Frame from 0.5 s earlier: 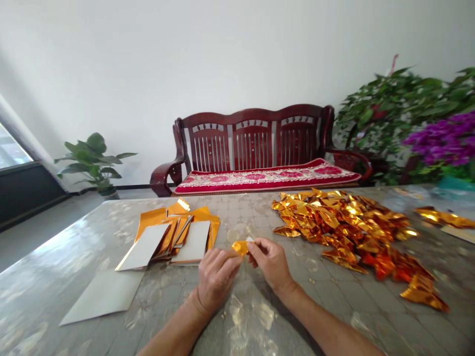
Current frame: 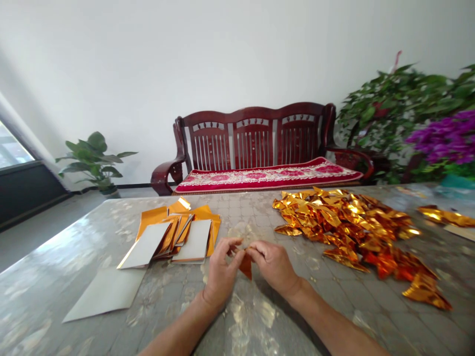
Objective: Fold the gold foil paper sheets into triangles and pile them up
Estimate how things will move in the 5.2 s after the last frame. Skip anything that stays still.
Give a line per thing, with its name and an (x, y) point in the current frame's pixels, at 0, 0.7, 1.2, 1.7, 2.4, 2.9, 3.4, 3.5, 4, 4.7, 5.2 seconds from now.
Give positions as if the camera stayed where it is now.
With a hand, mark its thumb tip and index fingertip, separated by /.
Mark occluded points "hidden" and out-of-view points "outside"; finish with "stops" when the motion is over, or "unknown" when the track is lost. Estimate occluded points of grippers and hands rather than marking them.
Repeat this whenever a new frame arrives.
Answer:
folded gold foil paper: (245, 261) (246, 262) (247, 263) (246, 261) (238, 247) (241, 249) (241, 250) (241, 250) (242, 252) (241, 256) (241, 259)
left hand: (241, 251)/(242, 244) (235, 241)/(238, 252) (244, 250)/(241, 254) (243, 250)/(238, 252) (231, 241)/(226, 243) (234, 250)/(228, 251) (236, 250)/(234, 256) (236, 249)/(234, 255) (239, 252)/(243, 240) (240, 248)/(243, 249) (241, 249)/(242, 255)
right hand: (248, 247)/(249, 256) (247, 248)/(244, 254) (247, 251)/(244, 256) (247, 250)/(243, 255) (251, 243)/(249, 234) (252, 244)/(249, 244) (250, 244)/(256, 238) (250, 243)/(255, 241) (247, 244)/(247, 247) (246, 248)/(244, 249) (247, 247)/(246, 242)

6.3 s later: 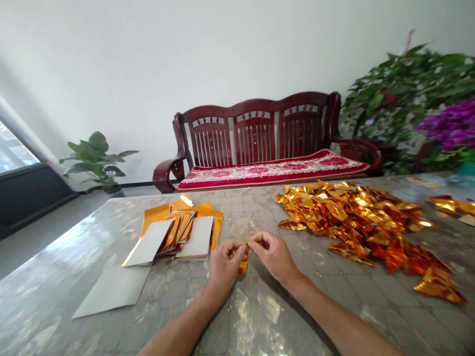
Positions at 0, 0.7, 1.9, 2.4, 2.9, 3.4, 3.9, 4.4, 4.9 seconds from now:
folded gold foil paper: (243, 259) (241, 255) (243, 254) (246, 244) (245, 246) (244, 248) (243, 246) (244, 246) (242, 242)
left hand: (244, 245)/(244, 253) (241, 244)/(242, 251) (244, 247)/(243, 255) (229, 235)/(238, 236) (236, 245)/(236, 241) (233, 247)/(236, 250) (233, 248)/(237, 252) (237, 245)/(235, 251) (233, 246)/(235, 237)
right hand: (250, 242)/(251, 247) (251, 239)/(249, 247) (248, 245)/(249, 247) (258, 230)/(261, 234) (257, 235)/(260, 237) (258, 244)/(254, 249) (259, 247)/(250, 248) (253, 243)/(254, 250) (252, 243)/(249, 241)

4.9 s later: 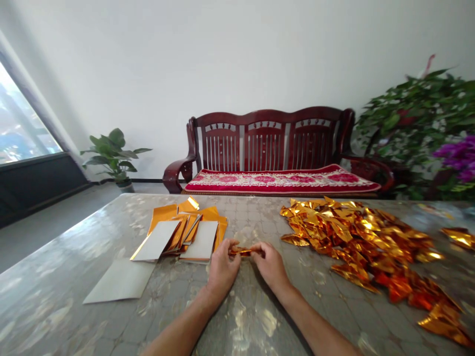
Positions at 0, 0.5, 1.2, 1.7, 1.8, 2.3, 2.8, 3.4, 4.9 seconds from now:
left hand: (236, 254)/(238, 245) (236, 249)/(237, 247) (240, 248)/(240, 243) (245, 246)/(242, 249) (246, 245)/(242, 250) (248, 243)/(242, 251) (249, 245)/(242, 253) (250, 247)/(246, 255) (243, 242)/(245, 245)
right hand: (254, 253)/(251, 251) (254, 251)/(250, 250) (255, 249)/(247, 246) (255, 246)/(250, 248) (255, 246)/(251, 250) (255, 246)/(251, 252) (255, 247)/(251, 251) (257, 249)/(253, 252) (260, 243)/(255, 246)

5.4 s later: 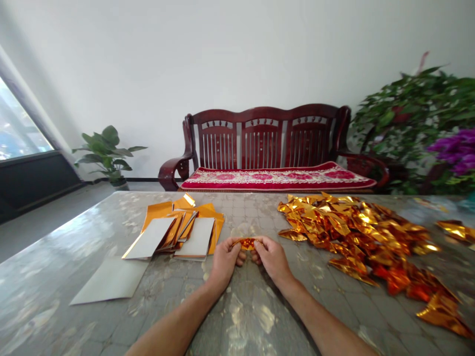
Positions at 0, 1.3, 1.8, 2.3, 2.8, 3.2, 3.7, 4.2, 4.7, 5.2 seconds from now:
folded gold foil paper: (248, 244) (246, 245) (246, 246) (246, 243) (247, 241) (258, 233) (276, 221) (279, 223) (247, 247) (241, 241)
left hand: (244, 242)/(245, 242) (242, 237)/(238, 246) (244, 238)/(238, 247) (240, 235)/(239, 243) (239, 234)/(242, 240) (235, 234)/(236, 232) (244, 243)/(242, 240) (245, 246)/(242, 237) (248, 254)/(247, 236) (250, 248)/(242, 236)
right hand: (255, 241)/(249, 242) (251, 238)/(248, 242) (251, 239)/(247, 243) (253, 236)/(248, 238) (259, 238)/(256, 238) (272, 233)/(269, 228) (289, 226)/(285, 220) (291, 225)/(286, 222) (259, 243)/(255, 245) (259, 238)/(254, 236)

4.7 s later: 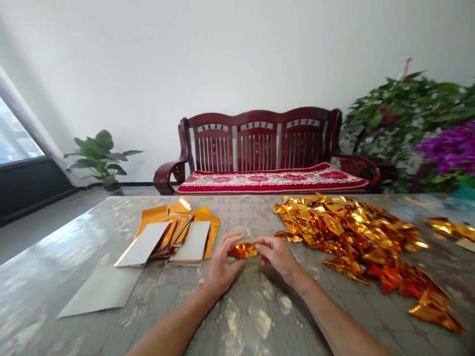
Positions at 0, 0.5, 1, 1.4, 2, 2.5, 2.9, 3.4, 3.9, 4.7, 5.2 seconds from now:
right hand: (254, 246)/(250, 247) (254, 240)/(249, 239) stops

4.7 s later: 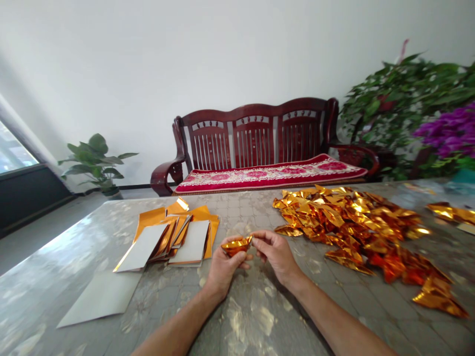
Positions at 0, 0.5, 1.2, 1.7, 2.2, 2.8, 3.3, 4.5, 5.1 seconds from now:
folded gold foil paper: (237, 245) (236, 244) (238, 246) (240, 248) (240, 249) (248, 246) (244, 251) stops
left hand: (250, 251)/(242, 239) (248, 251)/(241, 238) (249, 252)/(242, 241) (251, 255)/(245, 243) (250, 257)/(244, 243) (238, 246)/(240, 241) (238, 248)/(241, 247) (243, 243)/(236, 248) (243, 245)/(237, 249)
right hand: (251, 238)/(251, 237) (254, 236)/(249, 233) (253, 239)/(251, 238) (257, 243)/(254, 234) (256, 240)/(252, 236) (262, 240)/(254, 231) (254, 248)/(246, 246) (249, 243)/(248, 250) (250, 245)/(244, 247)

